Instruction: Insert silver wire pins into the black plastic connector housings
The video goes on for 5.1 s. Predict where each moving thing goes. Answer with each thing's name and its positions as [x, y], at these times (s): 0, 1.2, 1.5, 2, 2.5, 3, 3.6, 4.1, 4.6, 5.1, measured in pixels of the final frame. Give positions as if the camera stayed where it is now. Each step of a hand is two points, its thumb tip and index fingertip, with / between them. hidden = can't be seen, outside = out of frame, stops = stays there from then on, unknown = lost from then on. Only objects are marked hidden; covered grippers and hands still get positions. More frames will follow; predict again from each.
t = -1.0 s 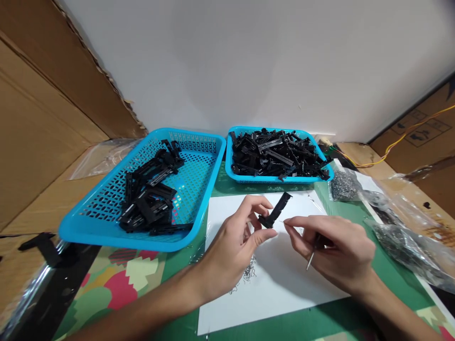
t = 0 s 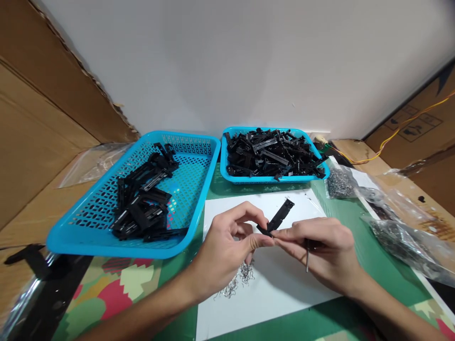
thin metal rod tool: [307, 256] [305, 254] [307, 255] [310, 259] [308, 250] [310, 269] [312, 270] [311, 268] [312, 259] [313, 262]
left hand: [281, 238]/[264, 231] [278, 240]/[268, 237] [275, 234]/[268, 231] [275, 231]/[273, 239] [272, 230]/[274, 237] [274, 239]/[265, 224] [277, 243]/[266, 227] [279, 245]/[265, 229] [279, 246]/[267, 238] [277, 234]/[268, 237]
right hand: [277, 242]/[272, 245] [284, 232]/[275, 239] [281, 230]/[277, 234] [283, 231]/[279, 235] [282, 231]/[278, 232] [284, 238]/[287, 257] [284, 244]/[298, 266] [283, 242]/[290, 261] [279, 245]/[279, 254] [291, 233]/[278, 242]

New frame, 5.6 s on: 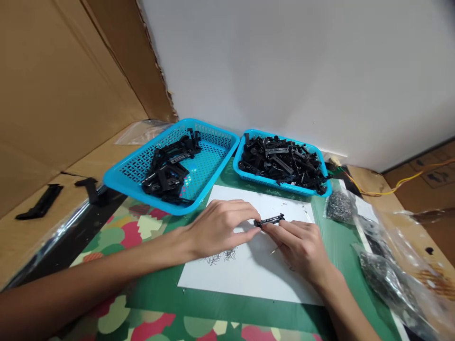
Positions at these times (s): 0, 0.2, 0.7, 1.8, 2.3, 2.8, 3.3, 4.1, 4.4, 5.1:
black plastic connector housing: [269, 221] [269, 224] [263, 228] [261, 227] [258, 232] [270, 233] [266, 219] hidden hidden hidden
left hand: [257, 228]/[262, 224] [260, 229]/[263, 225] [255, 235]/[259, 230] [258, 232]/[259, 231] [256, 235]/[256, 237] [259, 239]/[261, 236] [256, 222]/[258, 214] [173, 159]/[173, 156] [176, 169]/[174, 170] [185, 162]/[186, 160]
right hand: [274, 228]/[264, 228] [274, 228]/[270, 221] [277, 213]/[277, 213] [266, 215]/[269, 222] [262, 219]/[263, 230] [303, 215]/[293, 209] [279, 218]/[272, 217] [322, 152]/[317, 147] [339, 195]/[334, 186] [316, 227]/[309, 236]

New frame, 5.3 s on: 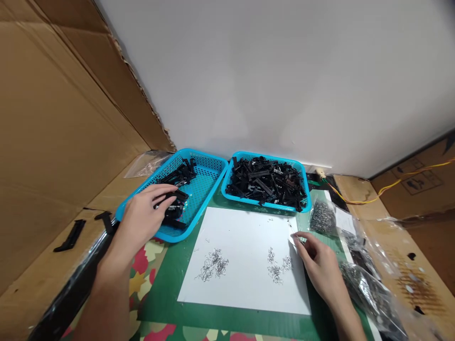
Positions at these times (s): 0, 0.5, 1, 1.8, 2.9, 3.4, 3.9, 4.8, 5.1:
black plastic connector housing: [165, 198] [139, 191] [243, 216] [236, 214] [242, 237] [241, 236] [240, 233] [228, 223] [226, 222]
thin metal rod tool: hidden [278, 220] [278, 222] hidden [276, 238] [278, 245] hidden hidden hidden
left hand: [178, 192]/[179, 190] [150, 183]/[156, 186] [253, 220]/[250, 212] [241, 210]/[234, 198] [260, 234]/[259, 237] [255, 231]/[254, 238] [248, 229]/[253, 226] [230, 222]/[238, 212] [232, 221]/[239, 212]
right hand: [295, 240]/[293, 240] [273, 221]/[271, 219] [274, 222]/[272, 225] [274, 224]/[275, 228] [261, 234]/[263, 238] [262, 237]/[260, 236] [266, 229]/[263, 228] [256, 215]/[251, 212] [255, 215]/[249, 213]

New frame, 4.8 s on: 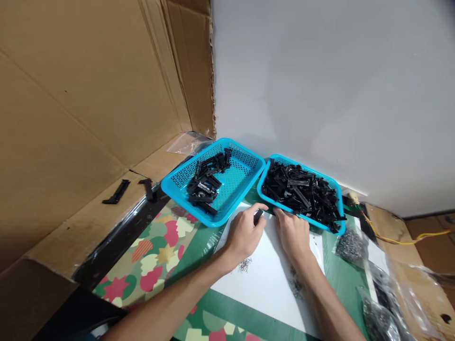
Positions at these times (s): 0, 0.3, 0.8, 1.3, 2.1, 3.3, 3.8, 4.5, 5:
black plastic connector housing: [257, 217] [256, 215] [261, 220] [267, 222] [268, 225] [278, 231] [279, 230] [278, 232] [277, 234]
left hand: [261, 217]/[269, 210] [263, 216]/[270, 209] [277, 217]/[277, 221] [286, 221]/[280, 229] [286, 224]/[284, 214] [280, 238]/[294, 231] [280, 237]/[291, 238] [281, 240]/[289, 237] [283, 244]/[287, 235]
right hand: [281, 217]/[275, 213] [280, 217]/[274, 213] [285, 221]/[278, 225] [284, 232]/[279, 226] [302, 225]/[295, 231] [288, 228]/[285, 235] [289, 229]/[284, 232] [308, 225]/[299, 225] [313, 226]/[304, 238]

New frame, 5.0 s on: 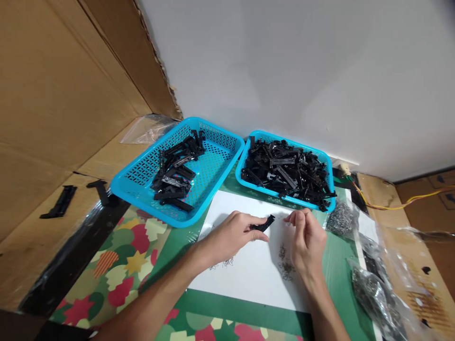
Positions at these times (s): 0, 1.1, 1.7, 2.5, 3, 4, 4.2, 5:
black plastic connector housing: [262, 224] [261, 226] [262, 225] [262, 225] [262, 223] [249, 212] [259, 225] [263, 215]
left hand: [267, 236]/[272, 224] [267, 233]/[273, 224] [267, 237]/[271, 233] [265, 234]/[271, 233] [269, 230]/[270, 230] [260, 211]/[263, 222] [268, 222]/[267, 237] [271, 222]/[266, 231]
right hand: [299, 212]/[290, 225] [275, 223]/[273, 229] [290, 221]/[280, 216] [284, 217]/[282, 219] [285, 216]/[281, 218] [248, 245]/[246, 250] [265, 235]/[264, 233] [273, 225]/[268, 226]

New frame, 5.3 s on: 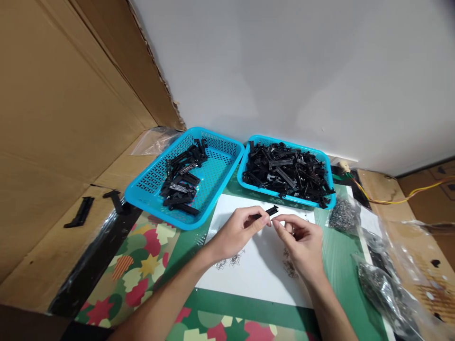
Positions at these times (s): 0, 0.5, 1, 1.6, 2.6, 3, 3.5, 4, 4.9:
black plastic connector housing: [265, 213] [266, 213] [266, 214] [268, 213] [267, 206] [275, 211] [273, 211] [275, 217] [266, 220]
left hand: [272, 217]/[271, 228] [274, 219]/[272, 227] [275, 218]/[270, 227] [273, 220]/[271, 226] [268, 216]/[274, 207] [274, 223]/[277, 204] [270, 223]/[277, 208] [273, 227]/[287, 213] [267, 225]/[266, 217]
right hand: [275, 222]/[272, 226] [276, 225]/[271, 221] [276, 230]/[269, 225] [276, 230]/[273, 226] [284, 227]/[281, 226] [277, 229]/[272, 227] [281, 229]/[272, 229] [276, 234]/[270, 233] [279, 227]/[271, 224]

